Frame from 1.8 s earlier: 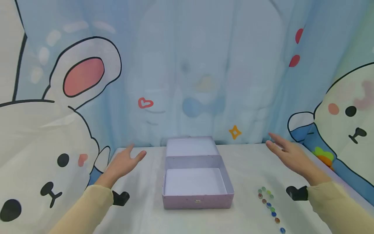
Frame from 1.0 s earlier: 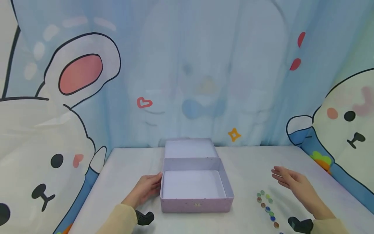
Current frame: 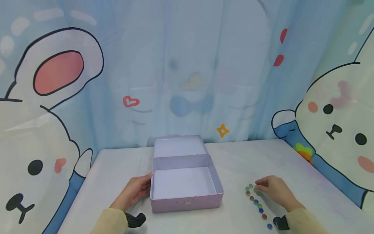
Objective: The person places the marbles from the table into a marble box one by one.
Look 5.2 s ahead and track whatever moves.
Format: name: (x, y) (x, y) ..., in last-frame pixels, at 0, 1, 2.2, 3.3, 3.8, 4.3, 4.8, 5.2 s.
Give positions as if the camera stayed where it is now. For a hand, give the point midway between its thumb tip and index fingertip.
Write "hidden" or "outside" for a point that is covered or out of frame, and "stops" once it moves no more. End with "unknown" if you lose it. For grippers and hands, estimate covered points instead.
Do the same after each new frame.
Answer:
yellow-green glass marble: (256, 189) (255, 167) (170, 179) (167, 184) (172, 185) stops
right hand: (263, 184) (262, 162) (184, 178) (177, 178) (201, 159) (266, 174) (266, 186) (264, 191)

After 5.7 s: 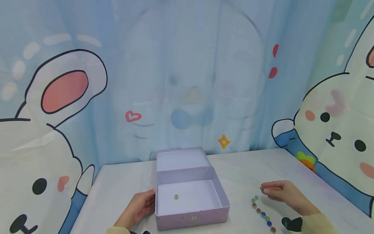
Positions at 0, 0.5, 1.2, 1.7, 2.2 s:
clear green glass marble: (261, 189) (222, 173) (178, 184) (172, 193) (172, 193)
right hand: (269, 185) (230, 168) (187, 180) (182, 189) (181, 189)

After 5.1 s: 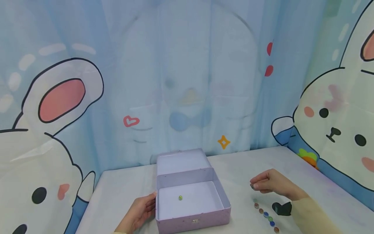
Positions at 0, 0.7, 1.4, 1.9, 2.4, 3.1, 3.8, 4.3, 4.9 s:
clear green glass marble: (252, 185) (213, 175) (176, 195) (167, 200) (167, 199) (174, 210) stops
right hand: (260, 182) (222, 172) (188, 191) (181, 196) (180, 195) (199, 172) (261, 187) (261, 194) (261, 192)

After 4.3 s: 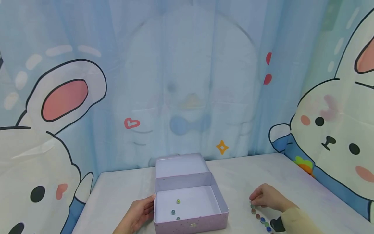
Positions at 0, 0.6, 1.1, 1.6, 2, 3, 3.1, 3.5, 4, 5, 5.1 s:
clear green glass marble: (252, 206) (252, 204) (243, 181) (200, 177) (186, 186) (174, 194) (174, 194) (176, 193) (175, 204) stops
right hand: (259, 199) (259, 197) (251, 177) (211, 173) (198, 183) (188, 190) (187, 190) (188, 188) (197, 180) (260, 199) (260, 201)

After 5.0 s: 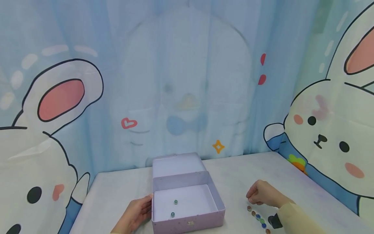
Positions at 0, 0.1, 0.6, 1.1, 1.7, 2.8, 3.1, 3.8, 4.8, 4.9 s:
brown glass marble: (249, 208) (249, 208) (249, 208) (248, 207) (253, 184) (181, 191) (176, 196) (175, 201) (175, 205) (175, 205)
right hand: (256, 196) (256, 198) (254, 202) (253, 199) (258, 180) (189, 187) (185, 192) (183, 197) (209, 175) (218, 172)

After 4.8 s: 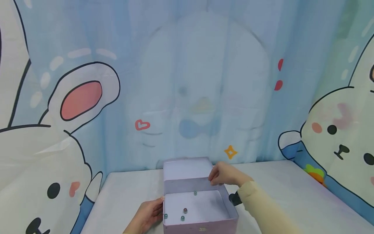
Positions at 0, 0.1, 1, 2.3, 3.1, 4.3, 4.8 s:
brown glass marble: (268, 224) (268, 224) (268, 224) (270, 203) (218, 181) (185, 206) (184, 205)
right hand: (221, 181) (230, 178) (276, 213) (275, 198) (227, 178) (195, 203) (195, 201)

